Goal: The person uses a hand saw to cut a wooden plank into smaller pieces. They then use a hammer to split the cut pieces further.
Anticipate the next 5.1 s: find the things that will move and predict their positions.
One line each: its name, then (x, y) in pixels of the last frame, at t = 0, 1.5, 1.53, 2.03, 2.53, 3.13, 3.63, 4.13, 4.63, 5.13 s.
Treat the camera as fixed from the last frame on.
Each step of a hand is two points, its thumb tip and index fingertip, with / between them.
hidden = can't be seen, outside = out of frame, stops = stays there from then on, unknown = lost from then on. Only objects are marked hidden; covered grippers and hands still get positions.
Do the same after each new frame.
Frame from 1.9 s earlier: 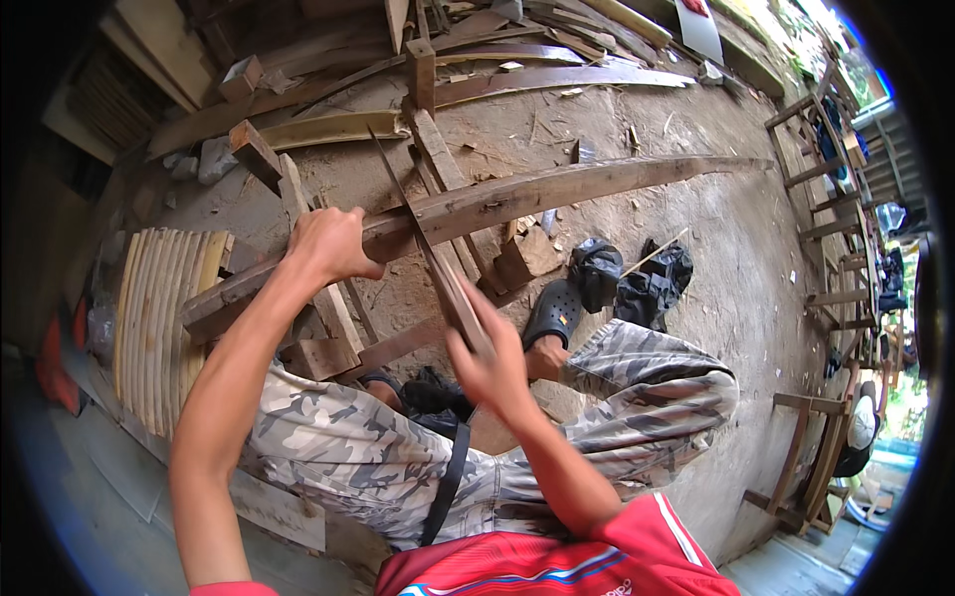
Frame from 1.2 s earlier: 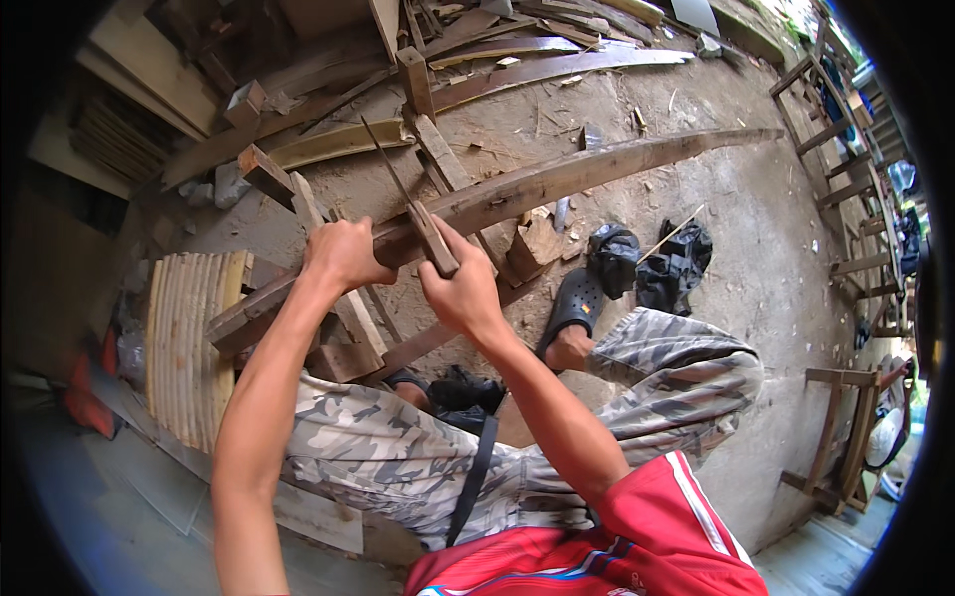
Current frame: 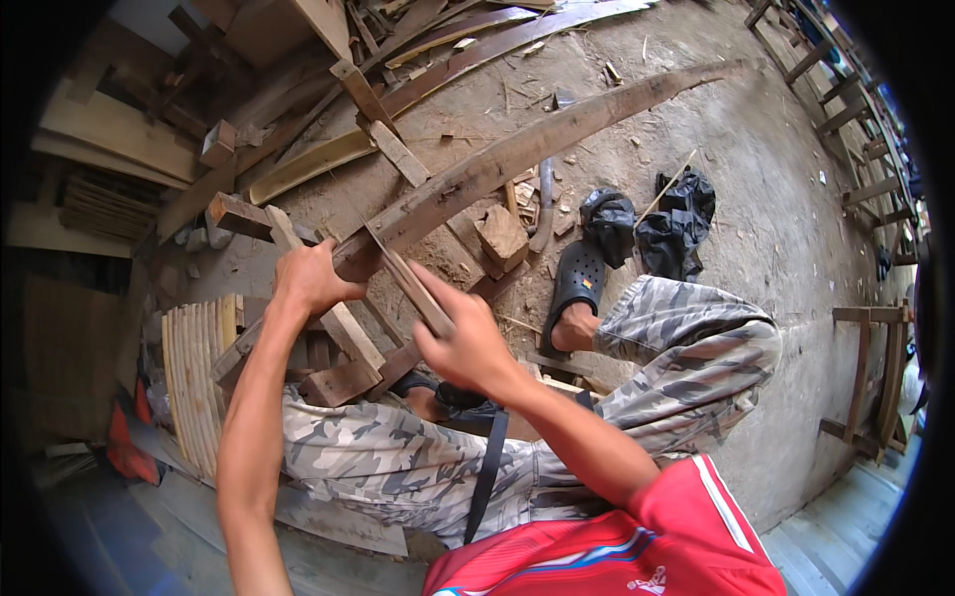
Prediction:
hand saw with wooden handle: (382, 250) (439, 333) (453, 350) (385, 253) (389, 249) (395, 253) (493, 353) (461, 314) (389, 235) (378, 232)
long dark wooden plank: (485, 170) (451, 200) (450, 200) (461, 192) (470, 197) (477, 197) (441, 218) (437, 211) (435, 205) (457, 190)
left hand: (358, 290)/(331, 252) (369, 301)/(334, 271) (370, 300)/(335, 270) (375, 293)/(338, 263) (383, 293)/(349, 259) (387, 294)/(354, 261) (389, 296)/(356, 261) (386, 294)/(354, 265) (375, 291)/(346, 264) (372, 290)/(340, 263)
right hand: (413, 324)/(415, 256) (491, 416)/(480, 351) (510, 441)/(499, 377) (436, 328)/(426, 274) (437, 329)/(435, 267) (451, 337)/(446, 279) (569, 476)/(558, 414) (531, 428)/(520, 372) (449, 324)/(443, 272) (426, 304)/(422, 249)

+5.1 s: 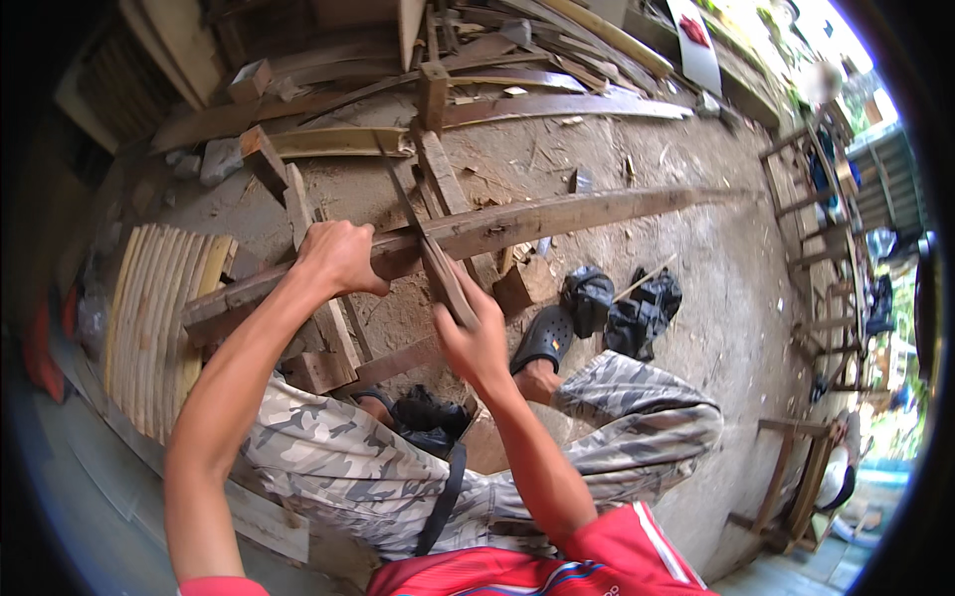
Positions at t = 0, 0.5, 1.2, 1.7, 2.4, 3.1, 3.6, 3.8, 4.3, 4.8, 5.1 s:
hand saw with wooden handle: (421, 238) (453, 356) (438, 299) (432, 280) (412, 219) (430, 239) (414, 224) (417, 218) (451, 309) (461, 356) (416, 209)
long dark wooden plank: (492, 228) (489, 224) (490, 220) (482, 255) (483, 198) (471, 224) (486, 209) (488, 204) (477, 202) (469, 204) (489, 196)
left hand: (379, 290)/(353, 252) (367, 289)/(347, 247) (365, 282)/(343, 246) (384, 318)/(358, 284) (368, 245)/(348, 207) (356, 240)/(361, 231) (374, 262)/(349, 228) (376, 256)/(348, 224) (373, 259)/(350, 218) (369, 258)/(346, 219) (375, 249)/(349, 215)
right hand: (443, 322)/(455, 270) (491, 473)/(500, 409) (458, 396)/(472, 329) (456, 373)/(465, 318) (424, 304)/(441, 245) (453, 328)/(462, 269) (426, 321)/(447, 263) (429, 315)/(450, 258) (479, 410)/(492, 344) (492, 464)/(503, 396) (430, 283)/(448, 228)

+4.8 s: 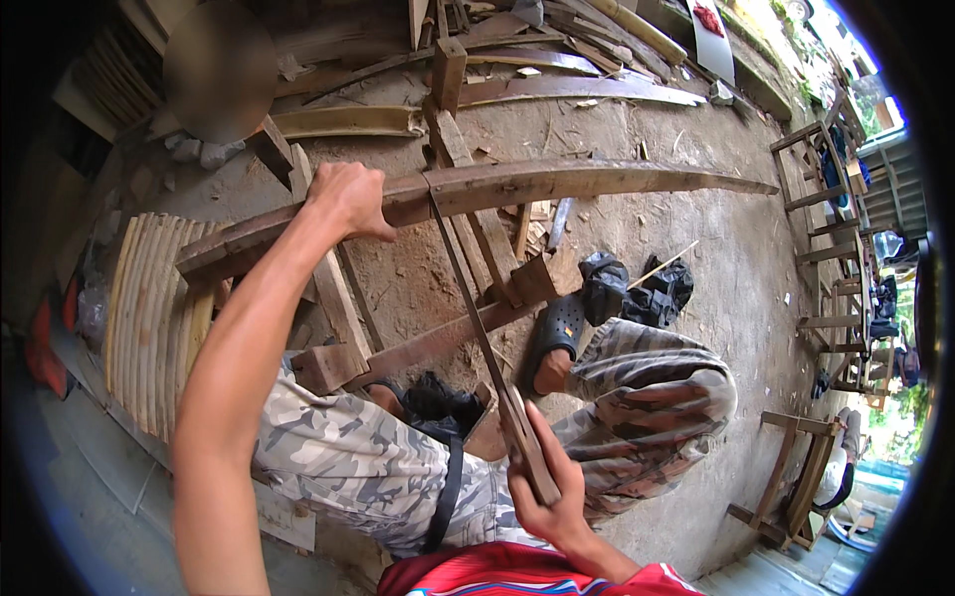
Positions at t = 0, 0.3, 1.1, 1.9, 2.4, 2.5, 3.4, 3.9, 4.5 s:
hand saw with wooden handle: (485, 346) (441, 188) (457, 273) (478, 337) (470, 327) (470, 320) (443, 222) (439, 204) (462, 251)
long dark wooden plank: (492, 185) (514, 177) (504, 175) (503, 177) (501, 172) (502, 174) (509, 167) (508, 161) (502, 174)
left hand: (385, 238)/(361, 196) (392, 229)/(364, 192) (379, 227)/(349, 196) (378, 224)/(348, 195) (376, 222)/(346, 193) (375, 222)/(349, 192) (377, 216)/(343, 187) (375, 207)/(342, 183) (384, 223)/(352, 201)
right hand: (513, 458)/(529, 389) (454, 267)/(474, 210) (474, 376)/(494, 308) (499, 434)/(510, 371) (493, 441)/(510, 378) (490, 417)/(507, 352) (454, 318)/(477, 253) (448, 293)/(469, 234) (480, 337)/(495, 273)

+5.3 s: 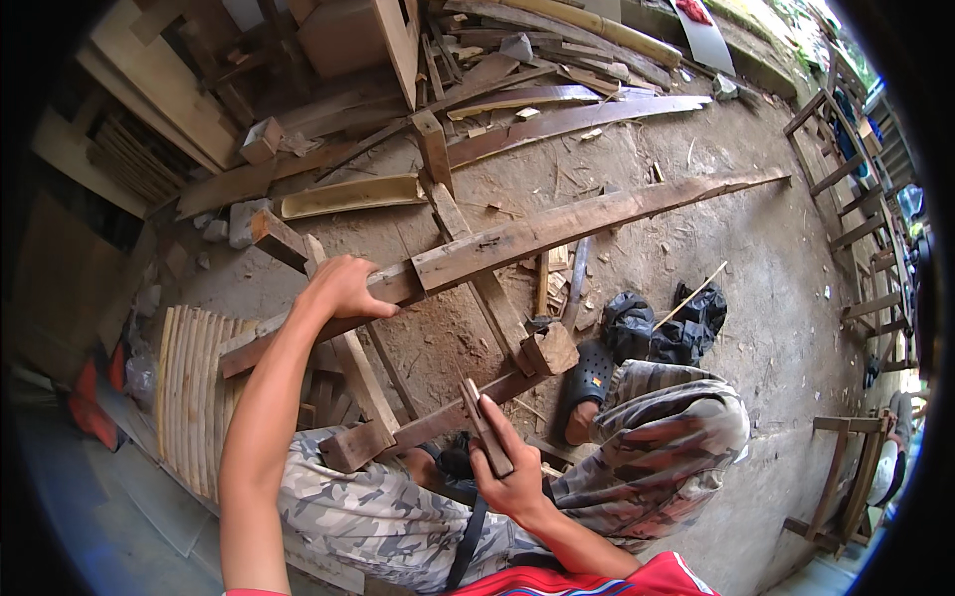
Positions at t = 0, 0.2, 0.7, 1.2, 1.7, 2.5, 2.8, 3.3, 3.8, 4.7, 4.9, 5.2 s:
hand saw with wooden handle: (454, 365) (453, 366) (468, 401) (455, 368) (475, 384) (477, 397) (449, 354) (465, 377) (444, 321) (453, 325) (481, 404) (444, 317)
long dark wooden plank: (504, 244) (510, 241) (511, 237) (487, 234) (473, 250) (482, 240) (496, 233) (503, 241) (511, 251) (522, 243) (516, 256) (516, 257)
left hand: (389, 313)/(369, 278) (394, 317)/(370, 268) (389, 309)/(369, 262) (371, 291)/(368, 249) (378, 300)/(377, 257) (379, 299)/(371, 262) (382, 301)/(368, 263) (379, 309)/(372, 264) (387, 331)/(376, 285) (394, 333)/(378, 278) (394, 332)/(380, 285) (400, 331)/(387, 284)
right hand: (473, 449)/(488, 394) (475, 452)/(487, 400) (479, 495)/(500, 431) (482, 461)/(490, 405) (510, 486)/(518, 431) (519, 496)/(524, 442) (476, 445)/(484, 379) (492, 459)/(498, 399) (460, 406)/(471, 340) (475, 429)/(486, 366) (511, 489)/(517, 428) (470, 400)/(478, 337)

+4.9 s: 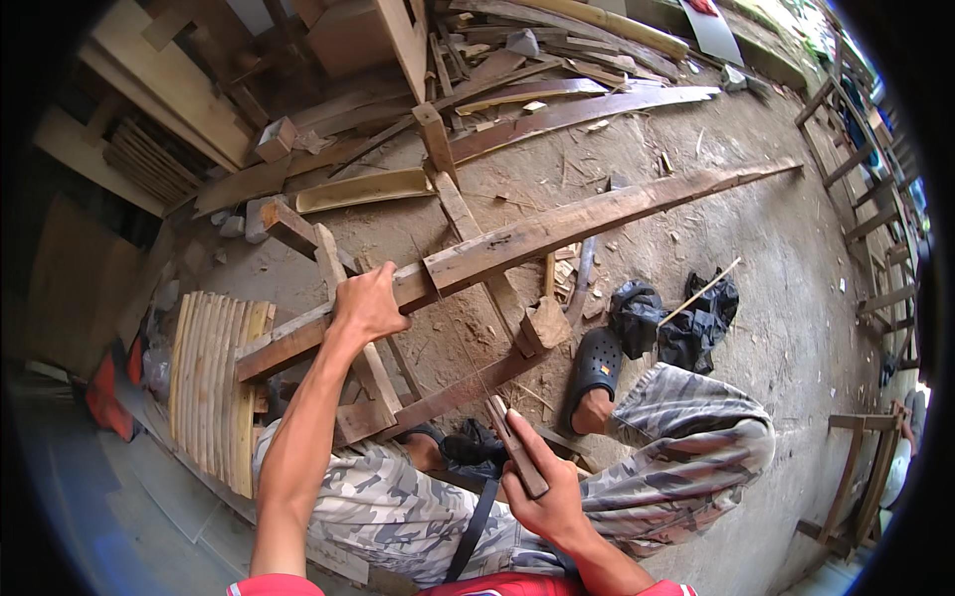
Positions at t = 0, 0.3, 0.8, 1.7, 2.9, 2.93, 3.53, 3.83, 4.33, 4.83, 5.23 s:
hand saw with wooden handle: (477, 380) (441, 293) (454, 307) (450, 292) (462, 313) (471, 349) (454, 278) (452, 273) (499, 392) (458, 275) (479, 355)
right hand: (506, 469)/(512, 404) (467, 377)/(475, 313) (482, 390)/(489, 322) (484, 388)/(487, 329) (500, 424)/(506, 367) (511, 453)/(513, 397) (487, 391)/(499, 331) (493, 392)/(503, 335) (526, 444)/(528, 391) (500, 390)/(506, 335) (511, 440)/(516, 390)

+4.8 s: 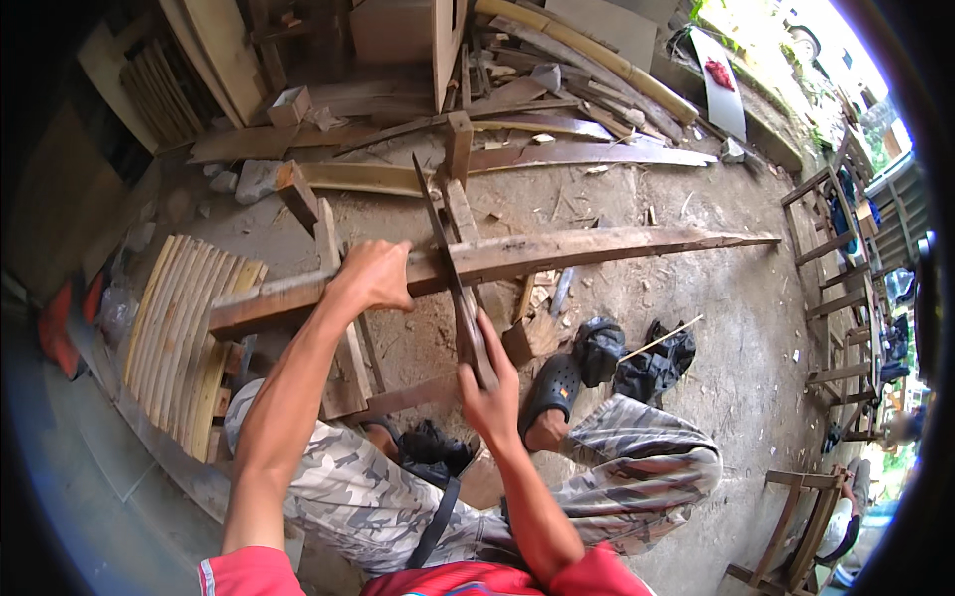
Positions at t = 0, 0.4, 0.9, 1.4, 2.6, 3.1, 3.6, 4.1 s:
hand saw with wooden handle: (454, 279) (462, 355) (459, 335) (443, 290) (438, 261) (644, 294) (645, 301) (636, 320)
long dark wooden plank: (510, 256) (502, 254) (510, 256) (510, 278) (509, 257) stops
left hand: (399, 310)/(391, 269) (390, 312)/(385, 262) (397, 308)/(387, 264) (399, 335)/(386, 294) (408, 277)/(378, 265) (450, 112)/(440, 95) (437, 163)/(425, 141) (428, 251)/(384, 256)
right hand: (475, 392)/(489, 341) (482, 440)/(494, 393) (474, 413)/(491, 362) (461, 372)/(474, 320) (439, 338)/(464, 296) (610, 414)/(652, 370) (616, 404)/(653, 366) (611, 403)/(640, 370)

